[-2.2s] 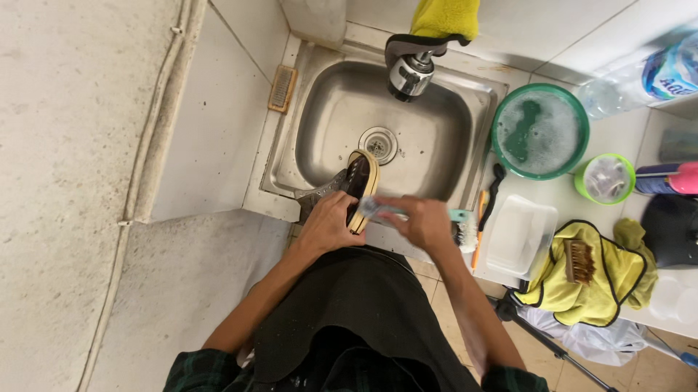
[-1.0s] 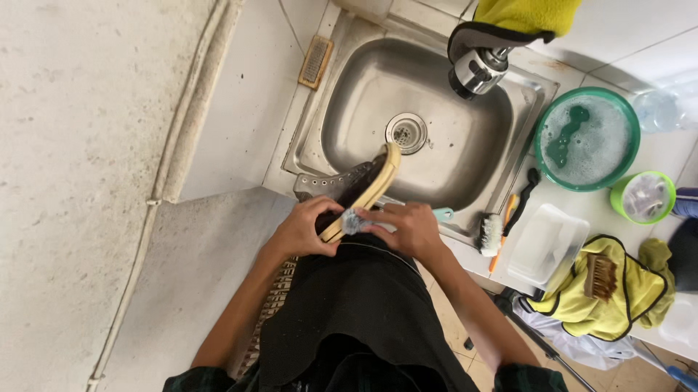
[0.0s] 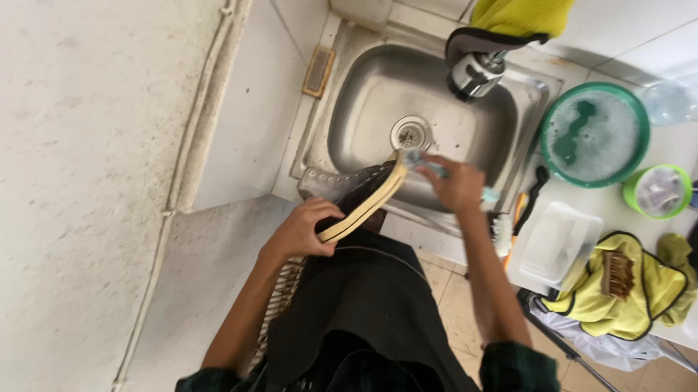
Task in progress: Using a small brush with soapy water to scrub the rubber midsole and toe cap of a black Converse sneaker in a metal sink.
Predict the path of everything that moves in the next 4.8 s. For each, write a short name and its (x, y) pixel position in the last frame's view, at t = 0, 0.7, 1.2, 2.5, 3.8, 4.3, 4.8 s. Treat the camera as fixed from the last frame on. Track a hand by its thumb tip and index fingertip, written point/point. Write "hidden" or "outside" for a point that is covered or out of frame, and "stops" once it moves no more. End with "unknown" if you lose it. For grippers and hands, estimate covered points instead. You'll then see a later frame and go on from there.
black Converse high-top sneaker: (356, 194) (347, 188) (355, 191) (388, 175) (392, 187) (404, 190) (385, 176)
teal-handled scrub brush: (445, 175) (444, 209) (461, 211) (474, 236) (469, 237) (579, 186) (444, 234)
left hand: (332, 246)/(340, 220) (387, 211)/(392, 197) (392, 215)/(392, 199) (403, 230)/(410, 227) (408, 216)/(411, 203) (423, 242)/(416, 210) (392, 216)/(389, 208)
right hand: (413, 170)/(418, 159) (422, 203)/(425, 191) (429, 209)/(431, 204) (452, 233)/(452, 217) (458, 221)/(469, 212) (568, 160)/(586, 151) (427, 222)/(439, 222)

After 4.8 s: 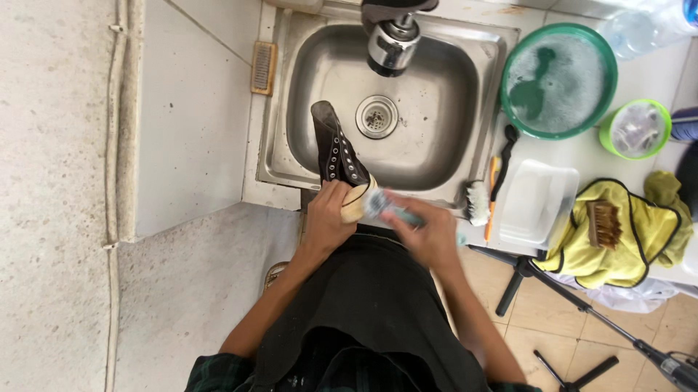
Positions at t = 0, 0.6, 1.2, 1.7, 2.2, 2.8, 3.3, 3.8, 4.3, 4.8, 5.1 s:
black Converse high-top sneaker: (342, 168) (330, 181) (337, 183) (337, 184) (330, 182) (324, 178) (325, 181) (325, 184) (324, 185) (356, 153) (350, 162)
teal-handled scrub brush: (410, 218) (387, 206) (369, 229) (383, 212) (407, 194) (402, 184) (408, 184) (397, 188) (398, 184) (417, 169) (396, 175)
left hand: (357, 207)/(351, 199) (337, 219)/(327, 220) (337, 225)/(317, 222) (329, 227)/(310, 224) (320, 227)/(301, 221) (313, 224)/(294, 218) (312, 227)/(294, 221) (308, 221)/(292, 212) (302, 220)/(292, 211) (322, 214)/(278, 159) (375, 183)/(353, 153)
right hand: (391, 209)/(404, 206) (360, 215)/(366, 199) (353, 223)/(361, 208) (355, 208)/(364, 195) (376, 193)/(386, 190) (372, 181)/(384, 179) (378, 181)/(382, 174) (367, 180)/(378, 172) (380, 155)/(396, 160) (381, 160)/(409, 139) (363, 183)/(401, 137)

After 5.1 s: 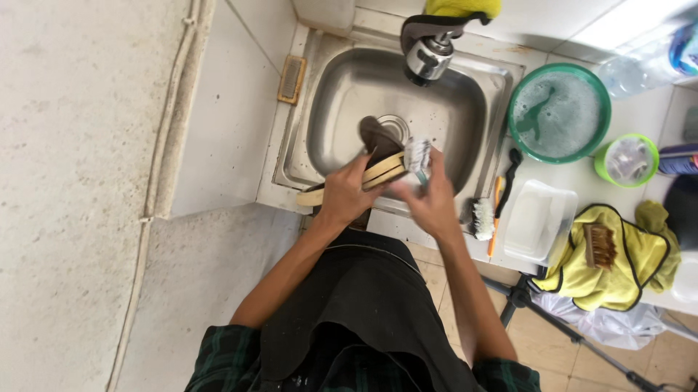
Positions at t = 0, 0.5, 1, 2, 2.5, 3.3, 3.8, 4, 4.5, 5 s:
black Converse high-top sneaker: (371, 166) (375, 173) (371, 166) (398, 179) (411, 188) (369, 186) (358, 215) (363, 212) (385, 218) (366, 220)
teal-handled scrub brush: (420, 174) (474, 203) (456, 217) (532, 159) (564, 136) stops
small black brush: (508, 181) (508, 181) (508, 181) (510, 181) (511, 181) (492, 165) (434, 206) (439, 203) (443, 206) (457, 214)
left hand: (393, 186)/(373, 158) (388, 196)/(378, 193) (387, 191)/(382, 195) (397, 219)/(390, 192) (401, 228)/(389, 187) (345, 217)/(340, 172) (319, 233)/(326, 192) (334, 226)/(334, 184) (366, 255)/(370, 191) (412, 249)/(424, 211)
right hand: (386, 182)/(422, 144) (439, 196)/(454, 204) (422, 213)/(426, 204) (521, 168)/(536, 146) (497, 170)/(507, 161) (485, 153)/(483, 152) (415, 204)/(424, 201) (418, 197)/(425, 199) (435, 199)/(436, 192) (449, 211)/(454, 203)

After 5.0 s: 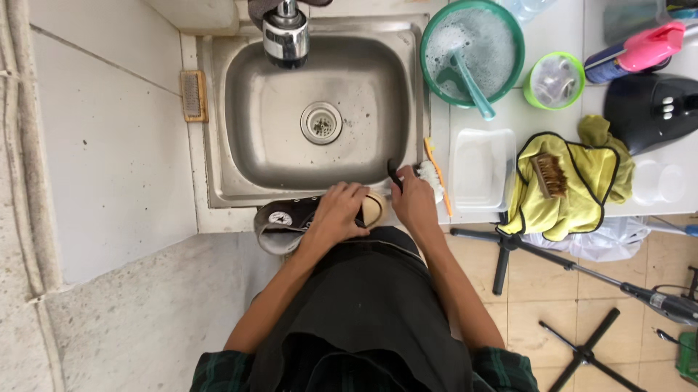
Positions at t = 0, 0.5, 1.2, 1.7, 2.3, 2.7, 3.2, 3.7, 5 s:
black Converse high-top sneaker: (314, 218) (329, 205) (349, 199) (347, 184) (335, 188) (341, 185) (345, 177) (340, 197) (337, 203)
small black brush: (401, 185) (416, 174) (464, 100) (427, 163) (431, 153) (432, 167) (451, 156) (448, 178) (423, 205)
left hand: (368, 233)/(368, 192) (367, 230)/(368, 172) (365, 234)/(379, 177) (381, 188)/(365, 145) (365, 208)/(357, 150) (362, 210)/(362, 138) (350, 216)/(372, 147) (358, 235)/(378, 174) (355, 219)/(357, 190)
right hand: (393, 184)/(397, 175) (408, 174)/(411, 161) (460, 99)/(459, 94) (401, 155)/(387, 145) (397, 162)/(384, 161) (399, 169)/(385, 173) (410, 164)/(411, 170) (410, 194)/(405, 194) (397, 215)/(391, 214)

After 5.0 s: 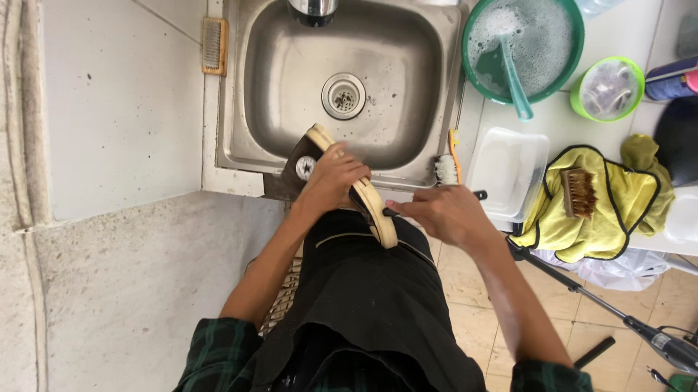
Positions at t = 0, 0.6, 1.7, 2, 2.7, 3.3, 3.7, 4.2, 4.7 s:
black Converse high-top sneaker: (345, 185) (339, 191) (339, 190) (340, 192) (344, 193) (329, 194) (336, 192) (338, 184) (328, 185)
small black brush: (434, 204) (427, 191) (434, 182) (421, 189) (410, 193) (388, 166) (434, 175) (452, 223) (452, 206)
left hand: (361, 204)/(368, 175) (351, 183)/(346, 172) (347, 176)/(349, 166) (349, 177)/(347, 165) (347, 181)/(350, 164) (332, 189)/(343, 180) (351, 187)/(348, 180) (356, 186)/(353, 170) (383, 225)/(385, 185)
right hand: (404, 209)/(398, 207) (406, 175)/(399, 158) (404, 175)/(392, 160) (394, 177)/(385, 163) (378, 181)/(373, 169) (369, 183)/(360, 186) (401, 189)/(390, 190) (426, 225)/(419, 226) (417, 205)/(410, 195)

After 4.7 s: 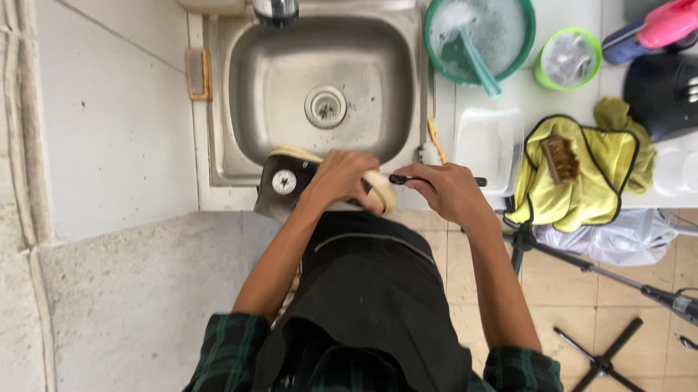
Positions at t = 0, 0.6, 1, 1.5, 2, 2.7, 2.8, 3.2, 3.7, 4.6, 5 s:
black Converse high-top sneaker: (318, 183) (328, 185) (326, 183) (328, 193) (337, 194) (337, 184) (339, 186) (335, 173) (305, 174) (311, 185) (312, 192)
small black brush: (436, 181) (444, 190) (434, 174) (405, 190) (406, 170) (410, 137) (412, 147) (412, 147) (411, 171) (365, 155) (365, 163)
left hand: (377, 215)/(373, 176) (356, 201)/(343, 155) (327, 172)/(331, 141) (336, 152)/(335, 156) (333, 144)/(338, 155) (352, 142)/(350, 145) (345, 144)/(349, 149) (365, 172)/(342, 151) (356, 209)/(356, 166) (319, 181)/(328, 177) (320, 178)/(324, 179)
right hand: (403, 185)/(396, 177) (407, 186)/(390, 191) (389, 172)/(375, 176) (376, 181)/(362, 182) (373, 167)/(361, 171) (372, 136)/(371, 143) (371, 150)/(372, 159) (380, 149)/(376, 145) (378, 182)/(380, 182) (345, 176)/(339, 177) (338, 180)/(337, 182)

